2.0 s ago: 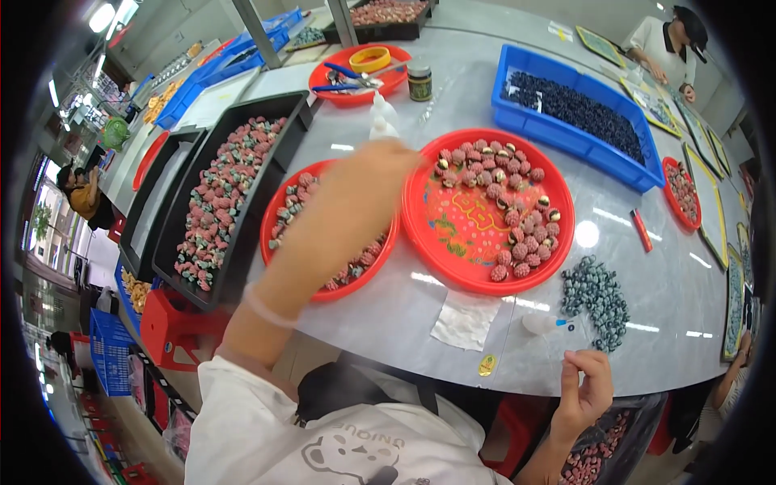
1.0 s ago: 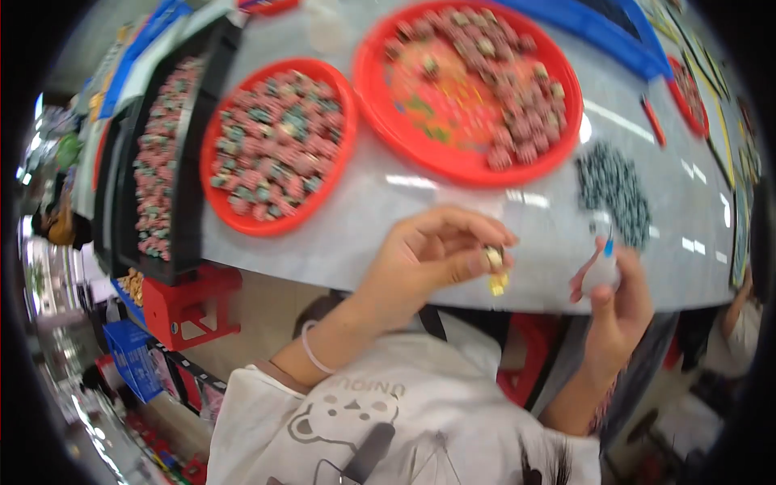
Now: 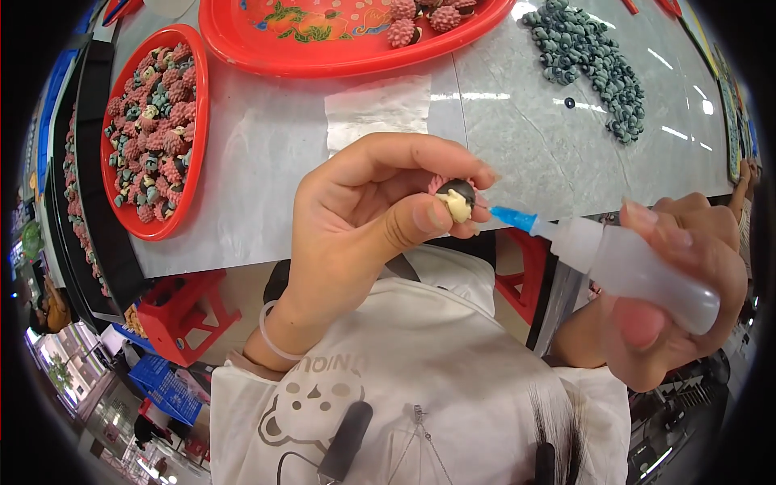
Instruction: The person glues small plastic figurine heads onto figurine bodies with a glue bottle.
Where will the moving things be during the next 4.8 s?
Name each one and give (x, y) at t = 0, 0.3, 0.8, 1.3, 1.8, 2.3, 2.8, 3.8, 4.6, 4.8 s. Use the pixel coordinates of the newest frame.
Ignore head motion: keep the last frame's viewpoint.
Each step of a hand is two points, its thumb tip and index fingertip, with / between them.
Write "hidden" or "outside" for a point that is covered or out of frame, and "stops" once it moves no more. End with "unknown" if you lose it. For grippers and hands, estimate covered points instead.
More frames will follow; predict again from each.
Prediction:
white glue bottle with blue needle tip: (624, 264) (637, 238) (560, 101) (566, 109) (566, 109) (566, 109) (566, 109) (658, 162) (632, 201) (631, 217)
pink figurine head: (455, 199) (451, 193) (443, 189) (446, 193) (500, 213) (499, 230) hidden hidden hidden hidden
pink figurine head: outside outside outside outside outside outside outside (434, 205) (471, 203) (471, 205)
blue-grey figurine body: hidden hidden hidden (609, 93) (610, 201) (529, 231) (257, 135) hidden hidden hidden
left hand: (449, 212)/(454, 161) (445, 205)/(450, 155) (437, 199)/(435, 154) (434, 208)/(440, 159) (505, 226)/(491, 162) (504, 263)/(479, 180) (268, 163)/(285, 101) (440, 212)/(435, 179) (485, 223)/(472, 164) (483, 224)/(468, 162)
right hand: (631, 331)/(681, 218) (684, 293)/(684, 186) (518, 126)/(561, 82) (610, 100)/(613, 79) (631, 215)/(605, 168) (517, 256)/(562, 233) (596, 338)/(611, 225) (677, 200)/(637, 138) (684, 224)/(639, 149) (668, 248)/(649, 162)

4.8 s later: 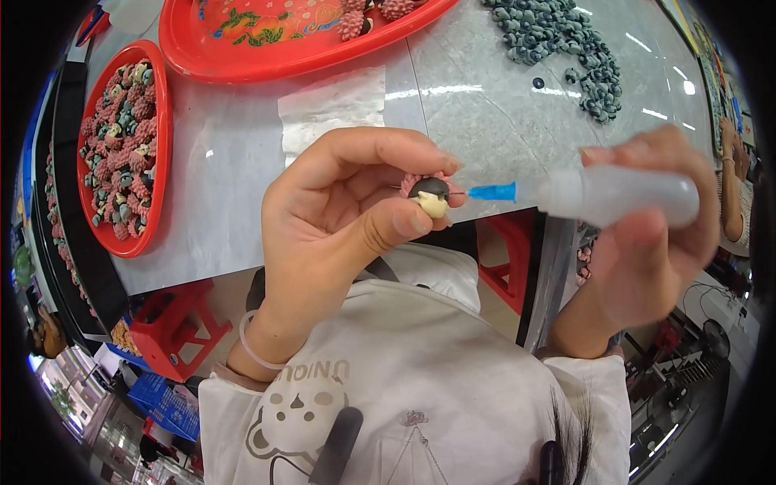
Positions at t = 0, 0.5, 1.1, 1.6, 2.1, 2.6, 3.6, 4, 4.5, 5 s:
white glue bottle with blue needle tip: (610, 195) (603, 239) (461, 86) (461, 86) (461, 86) (461, 86) (461, 86) (576, 149) (603, 191) (589, 241)
pink figurine head: (428, 196) (419, 190) (397, 196) (410, 204) (459, 219) (448, 211) hidden hidden hidden hidden
pink figurine head: outside outside outside outside hidden hidden outside (348, 194) (398, 208) (395, 201)
blue-grey figurine body: hidden hidden hidden (580, 71) (526, 211) (474, 214) hidden hidden hidden hidden
left hand: (435, 216)/(424, 151) (416, 208)/(414, 151) (396, 205)/(389, 162) (403, 217)/(407, 167) (461, 238)/(442, 166) (457, 248)/(437, 172) (243, 7)/outside (364, 199)/(374, 148) (399, 222)/(412, 157) (395, 220)/(400, 160)
right hand: (657, 228)/(628, 135) (656, 275)/(663, 177) (529, 98)/(535, 62) (591, 87)/(587, 59) (535, 251)/(559, 176) (479, 223)/(503, 215) (557, 112)/(562, 76) (604, 185)/(565, 99) (670, 227)/(624, 123) (655, 295)/(668, 169)

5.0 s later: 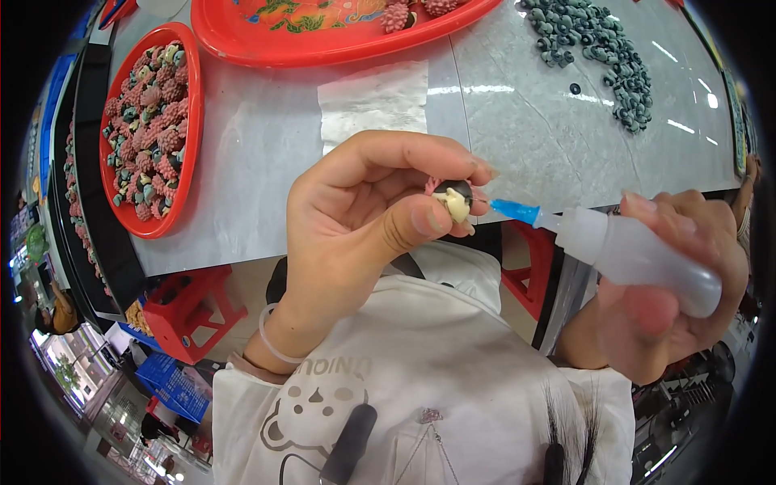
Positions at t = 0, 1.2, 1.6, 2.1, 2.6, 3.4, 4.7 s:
white glue bottle with blue needle tip: (628, 252) (501, 83) (501, 83) (501, 83) (501, 83) (501, 83) (647, 191)
pink figurine head: (451, 199) (469, 170) (506, 219) (483, 240) (362, 193) hidden hidden
pink figurine head: hidden hidden hidden hidden hidden outside (451, 192)
blue-grey figurine body: hidden (624, 104) (594, 188) (523, 236) (458, 210) hidden hidden
left hand: (450, 217)/(449, 157) (427, 205)/(435, 161) (487, 232)/(469, 173) (494, 246)/(467, 162) (435, 221)/(416, 141) outside (452, 217)/(447, 147)
right hand: (682, 308)/(699, 188) (630, 118)/(635, 85) (627, 207)/(599, 159) (516, 259)/(563, 225) (498, 283)/(535, 200) (633, 159)/(623, 140) (693, 232)/(653, 136)

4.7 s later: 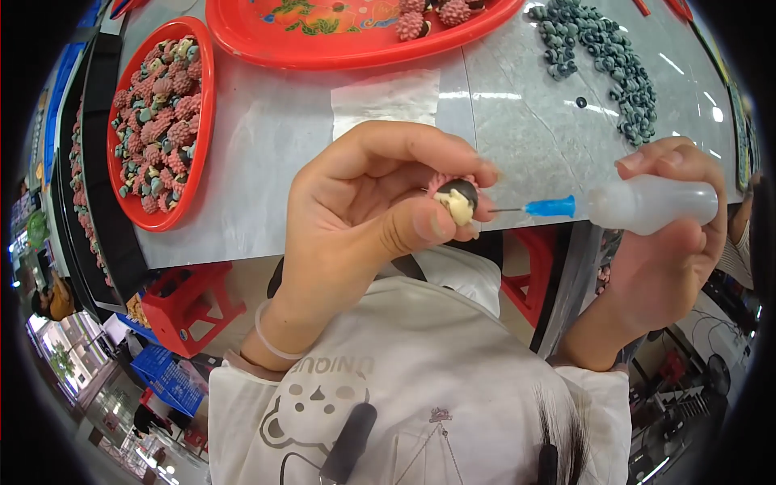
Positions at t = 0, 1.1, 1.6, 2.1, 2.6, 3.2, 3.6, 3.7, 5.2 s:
white glue bottle with blue needle tip: (643, 204) (526, 91) (521, 92) (521, 92) (521, 92) (521, 92) (521, 92) (521, 92) (658, 191)
pink figurine head: (455, 199) (458, 201) (418, 193) (421, 203) (489, 219) (503, 236) (486, 216) (466, 198) hidden
blue-grey figurine body: hidden hidden (564, 60) (582, 70) (604, 188) (536, 241) (512, 222) (488, 211) hidden
left hand: (455, 223)/(453, 155) (447, 215)/(452, 167) (407, 213)/(414, 156) (413, 223)/(420, 166) (495, 238)/(475, 167) (505, 269)/(481, 187) (502, 244)/(474, 179) (497, 219)/(479, 170) (462, 199)/(467, 126)
right hand: (687, 244)/(652, 149) (532, 115)/(568, 66) (573, 70)/(563, 49) (597, 83)/(593, 60) (631, 201)/(600, 160) (515, 290)/(575, 234) (498, 253)/(546, 222) (475, 274)/(515, 216) (712, 236)/(668, 133)

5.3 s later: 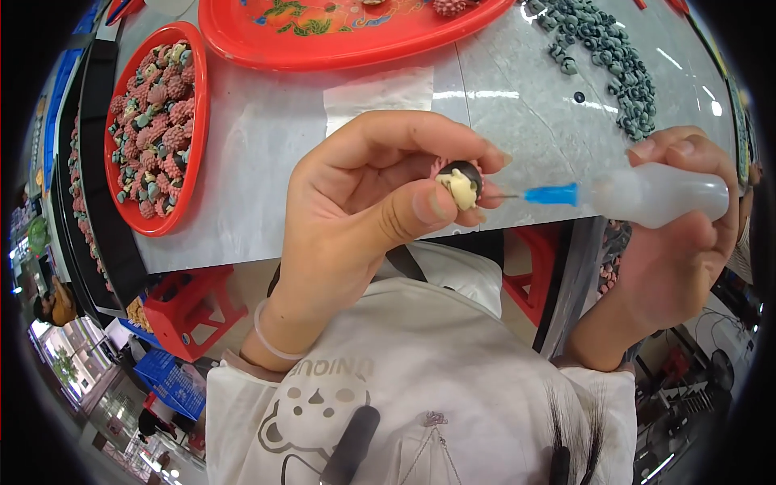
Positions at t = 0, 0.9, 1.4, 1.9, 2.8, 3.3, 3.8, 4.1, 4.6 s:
white glue bottle with blue needle tip: (652, 195) (574, 84) (467, 80) stops
red lighter with black tip: (640, 5) (640, 5) (640, 5) (640, 5) (640, 5) (640, 5) (640, 5) (640, 5) outside
pink figurine head: (457, 183) (441, 185) (407, 183) (460, 204) (479, 230) (389, 193) hidden hidden hidden
blue-grey figurine body: hidden hidden (566, 64) (603, 161) (518, 237) (409, 206) hidden hidden hidden
left hand: (452, 208)/(460, 140) (431, 200)/(439, 145) (393, 199)/(404, 145) (453, 220)/(449, 150) (482, 282)/(454, 185) (417, 252)/(411, 144) (162, 139)/(150, 105) (137, 140)/(117, 104) (143, 172)/(143, 138)
right hand: (696, 238)/(658, 135) (570, 126)/(611, 81) (583, 82)/(584, 56) (626, 170)/(600, 124) (502, 268)/(552, 244) (489, 315)/(504, 211) (559, 176)/(561, 136) (622, 118)/(621, 95) outside

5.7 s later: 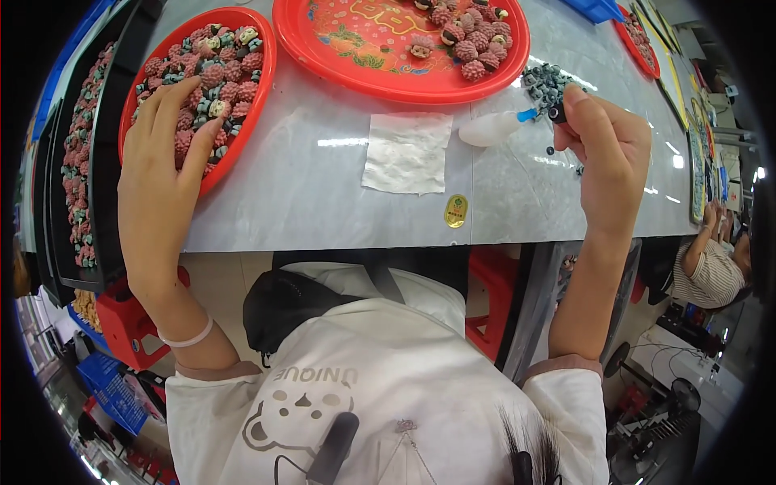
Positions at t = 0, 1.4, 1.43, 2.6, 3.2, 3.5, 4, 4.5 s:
white glue bottle with blue needle tip: (491, 129) (491, 129) (491, 129) (520, 136) (587, 171) (592, 174) (578, 167) (599, 181)
red lighter with black tip: (560, 120) (564, 120) (564, 120) (636, 160) stops
pink figurine head: (421, 47) (421, 47) (421, 47) (421, 47) (403, 46) (465, 150) (477, 173) (476, 172)
left hand: (207, 124)/(192, 85) (200, 132)/(192, 97) (200, 132)/(192, 96) (287, 34)/(303, 4) (402, 56)/(409, 48) (462, 150)/(461, 130) (480, 175)/(477, 154) (477, 175)/(475, 149)
right hand: (574, 91)/(559, 130) (567, 88)/(557, 133) (567, 87)/(556, 131) (501, 155)/(503, 124) (576, 176)/(561, 148) (577, 179)/(567, 152) (595, 181)/(575, 145) (656, 228)/(619, 160)

